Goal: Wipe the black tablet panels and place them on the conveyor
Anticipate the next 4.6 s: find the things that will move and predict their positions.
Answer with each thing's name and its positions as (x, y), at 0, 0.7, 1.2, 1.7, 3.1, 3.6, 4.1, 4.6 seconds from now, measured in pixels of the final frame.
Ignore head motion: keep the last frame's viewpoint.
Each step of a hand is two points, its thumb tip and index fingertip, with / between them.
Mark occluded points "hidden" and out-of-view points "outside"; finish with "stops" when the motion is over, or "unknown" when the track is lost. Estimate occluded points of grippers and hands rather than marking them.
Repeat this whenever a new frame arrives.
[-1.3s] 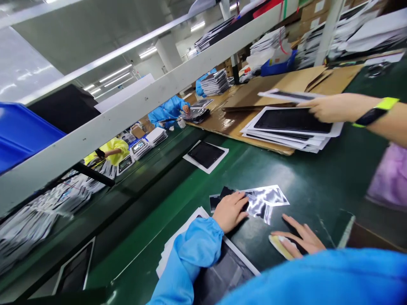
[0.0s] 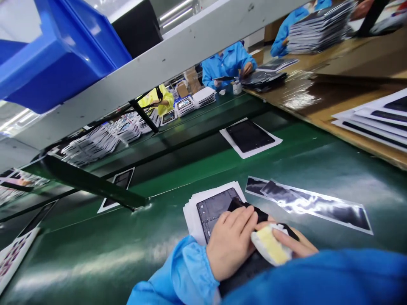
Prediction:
yellow and white wiping pad: (271, 244) (259, 235) (263, 207) (235, 202) (234, 203) stops
small black film piece: (245, 208) (217, 201) (215, 201) (215, 204) stops
left hand: (255, 235)/(257, 216) (204, 201)/(208, 201) (205, 200)/(209, 196) (207, 202)/(211, 201) stops
right hand: (269, 230)/(255, 225) (262, 224)/(250, 221) (262, 196)/(256, 196) (231, 198)/(231, 192) (231, 203)/(230, 197) stops

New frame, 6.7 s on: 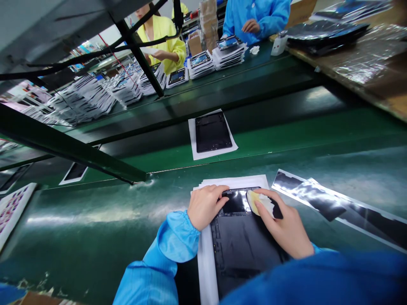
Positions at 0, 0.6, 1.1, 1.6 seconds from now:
yellow and white wiping pad: (259, 202) (259, 203) (239, 199) (256, 201)
left hand: (224, 199)/(228, 190) (221, 206)/(226, 202) (222, 216)/(231, 206) (224, 211)/(230, 204)
right hand: (257, 202)/(254, 194) (258, 201)/(253, 194) (239, 197)/(236, 190) (256, 200)/(249, 194)

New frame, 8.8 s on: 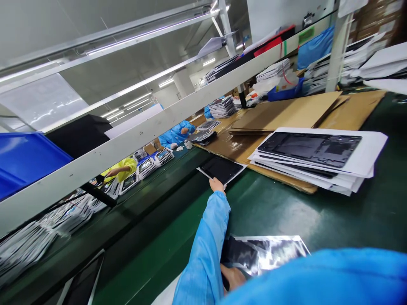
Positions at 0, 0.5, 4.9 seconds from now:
black tablet panel on white paper: (221, 169) (221, 172) (144, 231)
small black film piece: (242, 252) (242, 252) outside
left hand: (219, 173)/(217, 175) (227, 185)/(222, 180) outside

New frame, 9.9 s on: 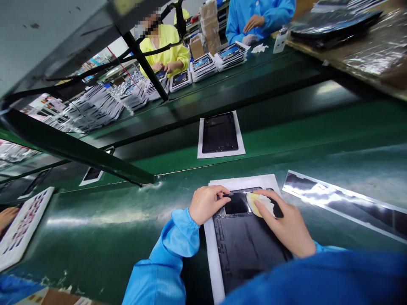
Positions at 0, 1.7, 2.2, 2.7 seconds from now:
yellow and white wiping pad: (259, 204) (260, 196) (257, 203) (281, 204)
black tablet panel on white paper: (251, 241) (251, 241) (251, 241) (256, 234)
small black film piece: (238, 202) (238, 202) (238, 202) (251, 202)
left hand: (226, 199)/(228, 195) (214, 214)/(232, 213) (227, 213)/(241, 209) (243, 191)/(245, 188)
right hand: (257, 202)/(253, 194) (256, 194)/(250, 188) (259, 199)/(254, 192) (292, 193)/(276, 192)

